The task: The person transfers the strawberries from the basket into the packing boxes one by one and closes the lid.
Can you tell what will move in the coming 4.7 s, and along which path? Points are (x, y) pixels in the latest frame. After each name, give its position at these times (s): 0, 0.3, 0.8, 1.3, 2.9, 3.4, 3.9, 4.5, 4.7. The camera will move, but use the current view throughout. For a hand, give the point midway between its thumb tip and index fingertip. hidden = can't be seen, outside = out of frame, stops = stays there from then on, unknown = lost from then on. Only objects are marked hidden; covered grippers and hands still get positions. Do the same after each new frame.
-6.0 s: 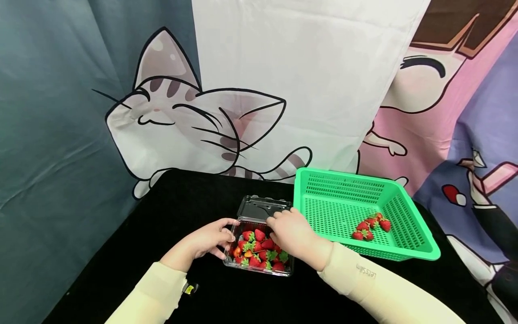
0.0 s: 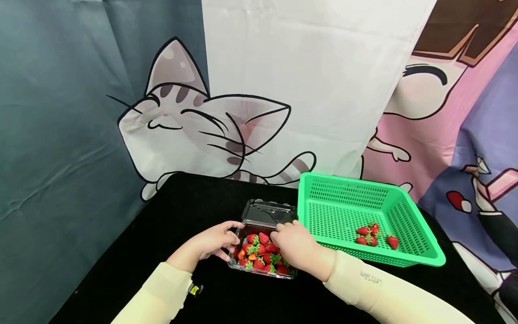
red strawberry: (363, 231) (363, 231) (363, 231) hidden hidden hidden (358, 212) (327, 196) (301, 214)
right hand: (281, 246) (281, 248) (279, 243) (300, 210) unknown

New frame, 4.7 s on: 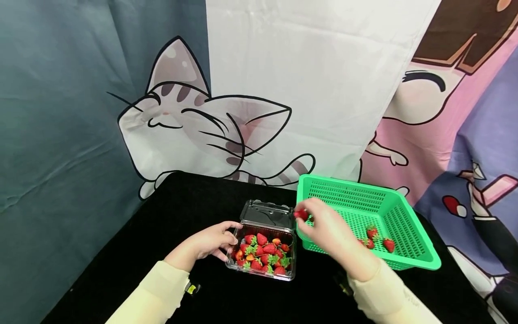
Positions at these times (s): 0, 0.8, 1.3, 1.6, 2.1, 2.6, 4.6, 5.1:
red strawberry: (301, 215) (263, 249) (264, 250) (265, 249) (268, 247) stops
right hand: (298, 219) (255, 255) (257, 255) (257, 254) (260, 246) (281, 240) unknown

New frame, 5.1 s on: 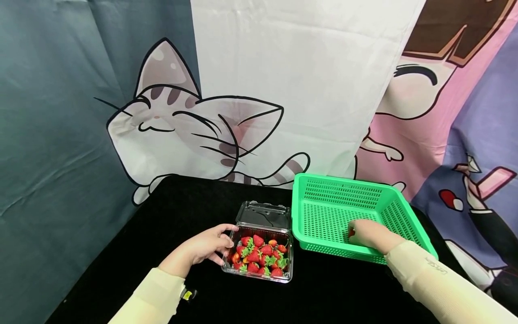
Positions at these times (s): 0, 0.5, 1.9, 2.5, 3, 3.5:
red strawberry: (352, 234) (347, 212) (266, 250) (268, 250) stops
right hand: (350, 240) (340, 217) (261, 251) (261, 249) (262, 246) (281, 231)

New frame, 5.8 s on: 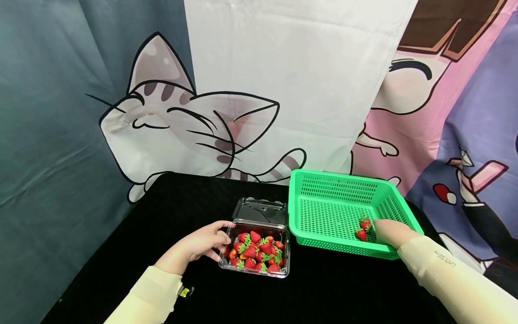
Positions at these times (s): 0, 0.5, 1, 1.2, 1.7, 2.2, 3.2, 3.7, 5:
red strawberry: hidden hidden hidden (376, 209) (326, 205) (265, 235) (256, 236) (260, 242) (260, 242)

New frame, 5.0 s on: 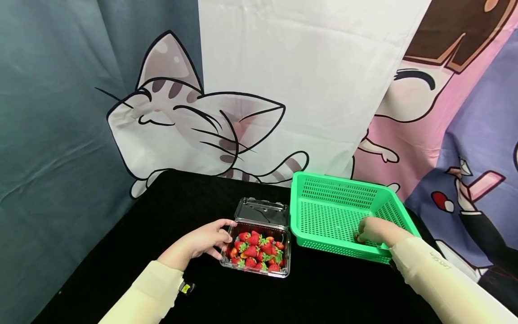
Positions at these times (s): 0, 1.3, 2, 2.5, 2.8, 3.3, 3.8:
red strawberry: (360, 238) (353, 217) (280, 243) (270, 254) stops
right hand: (359, 238) (349, 223) (278, 245) (265, 259) (264, 260) (270, 255) (305, 227)

